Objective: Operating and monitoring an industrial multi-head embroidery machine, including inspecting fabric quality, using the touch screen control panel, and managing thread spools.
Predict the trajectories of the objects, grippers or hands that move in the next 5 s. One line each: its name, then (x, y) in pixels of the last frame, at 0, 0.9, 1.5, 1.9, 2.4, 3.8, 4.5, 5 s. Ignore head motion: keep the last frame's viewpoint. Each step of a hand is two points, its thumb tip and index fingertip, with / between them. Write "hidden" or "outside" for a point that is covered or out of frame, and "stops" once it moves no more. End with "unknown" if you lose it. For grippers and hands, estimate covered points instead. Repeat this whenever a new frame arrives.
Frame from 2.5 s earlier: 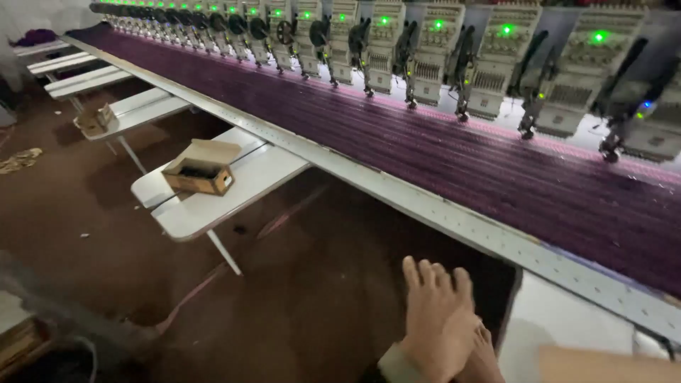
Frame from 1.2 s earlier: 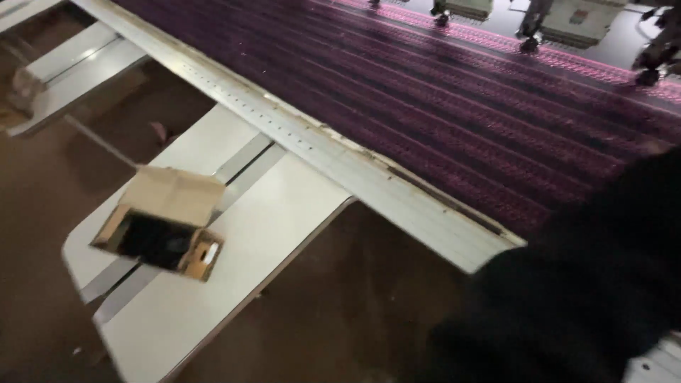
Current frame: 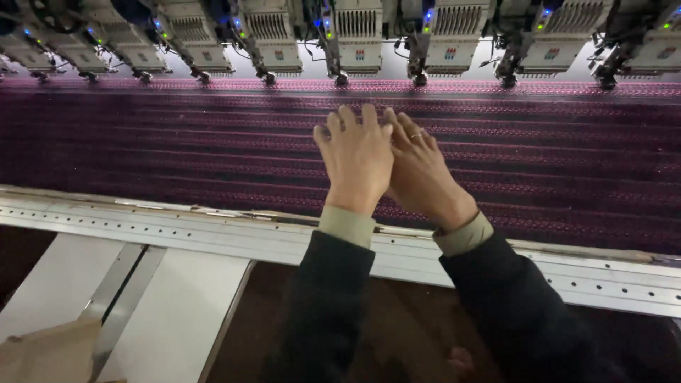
left hand: (387, 126)/(367, 110) (362, 124)/(356, 128) (331, 128)/(324, 121) (353, 125)/(338, 115) (323, 95)/(312, 76) unknown
right hand: (380, 184)/(369, 135) (370, 168)/(357, 136) (355, 153)/(346, 119) (360, 143)/(357, 110) (327, 118)/(332, 91) (347, 113)/(351, 93) (349, 130)/(350, 107) (368, 128)/(373, 105)

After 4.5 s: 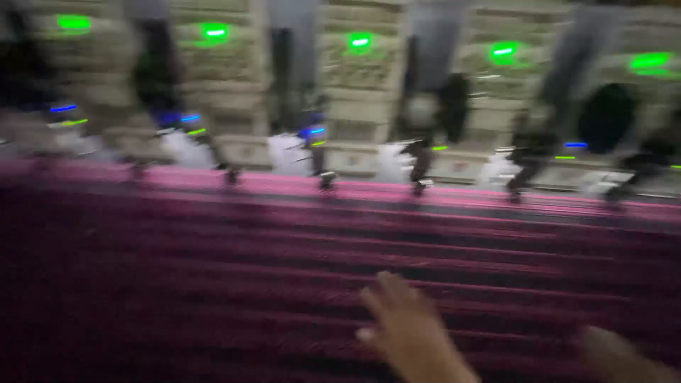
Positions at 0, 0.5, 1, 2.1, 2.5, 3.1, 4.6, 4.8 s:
right hand: (363, 335)/(364, 294) (393, 333)/(397, 290) (422, 325)/(428, 285) (443, 375)/(462, 338) outside/(465, 363) (449, 356)/(461, 328) (426, 269)/(437, 250) (430, 268)/(438, 253)

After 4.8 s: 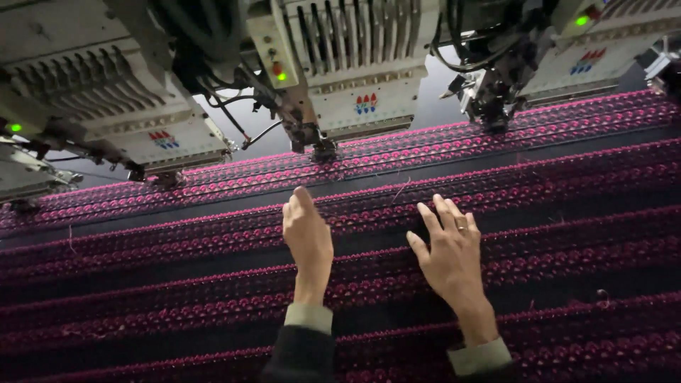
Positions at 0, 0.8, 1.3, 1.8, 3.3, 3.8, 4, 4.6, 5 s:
loose pink thread: (401, 190) (401, 190) (398, 187) (412, 280) stops
left hand: (306, 212)/(306, 199) (377, 202)/(380, 213) (396, 192)/(393, 191) (385, 179)/(390, 180) (414, 197)/(410, 210) (432, 224)/(438, 208) (493, 195)/(506, 186) (529, 152)/(539, 151) (524, 132)/(529, 133)
right hand: (409, 233)/(418, 207) (422, 229)/(428, 210) (425, 227)/(429, 208) (428, 227)/(432, 208) (436, 228)/(436, 211) (505, 209)/(507, 199) (560, 224)/(563, 204) (576, 217)/(576, 195) (573, 212)/(577, 189)

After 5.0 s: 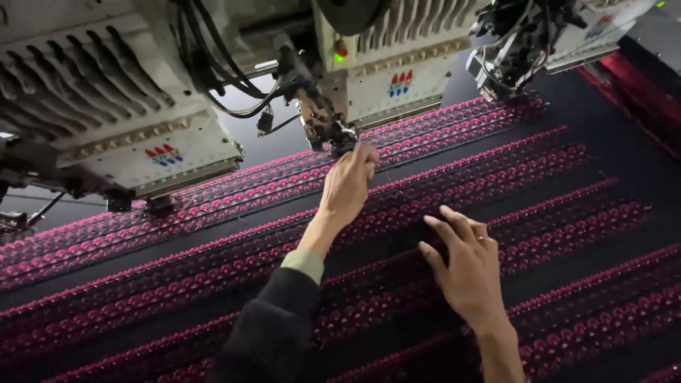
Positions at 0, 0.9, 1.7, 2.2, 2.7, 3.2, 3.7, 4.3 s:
left hand: (367, 163)/(371, 164) (394, 178)/(397, 180) (412, 242)/(415, 253) (448, 244)/(437, 205) (399, 290)/(376, 251) (342, 192)/(338, 185) (336, 175)/(327, 163) (344, 164)/(355, 168)
right hand: (422, 245)/(427, 217) (424, 236)/(426, 217) (437, 236)/(418, 221) (495, 252)/(487, 223) (545, 263)/(529, 227) (394, 240)/(407, 239) (390, 239)/(399, 232) (404, 229)/(403, 228)

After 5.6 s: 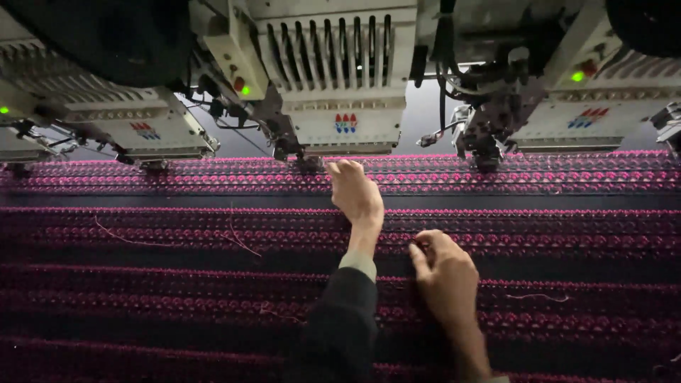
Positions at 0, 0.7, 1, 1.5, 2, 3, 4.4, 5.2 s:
left hand: (357, 176)/(351, 167) (361, 175)/(359, 179) (372, 176)/(372, 185) (281, 251)/(282, 255) (279, 257)/(274, 259) (296, 202)/(284, 199) (230, 247)/(234, 246) (220, 185)/(223, 188)
right hand: (416, 247)/(419, 241) (419, 252)/(420, 239) (419, 249)/(421, 240) (411, 254)/(412, 242) (306, 297)/(304, 266) (349, 258)/(358, 246) (294, 295)/(289, 264) (277, 284)/(279, 247)

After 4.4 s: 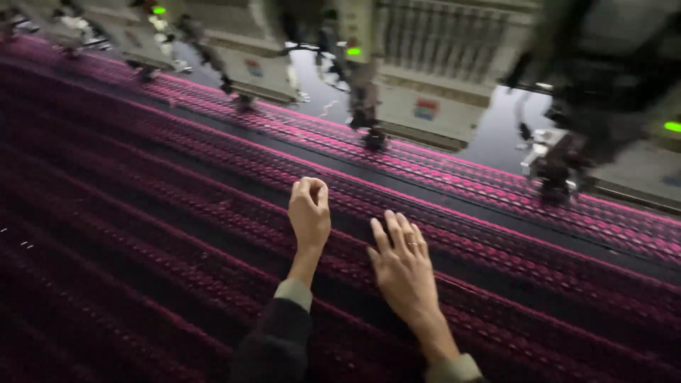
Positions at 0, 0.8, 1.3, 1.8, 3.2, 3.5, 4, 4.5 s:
wavy pink thread end: (328, 109) (328, 109) (328, 109) (328, 109) (326, 224) hidden hidden hidden
left hand: (319, 189)/(323, 190) (320, 132)/(323, 136) (328, 120)/(332, 123) (336, 141)/(338, 145) (344, 225)/(343, 230) (337, 244)/(340, 227) outside outside
right hand: (368, 252)/(373, 222) (353, 237)/(364, 204) (354, 238)/(364, 208) (359, 238)/(366, 207) (360, 237)/(357, 206) (348, 247)/(339, 218) outside outside

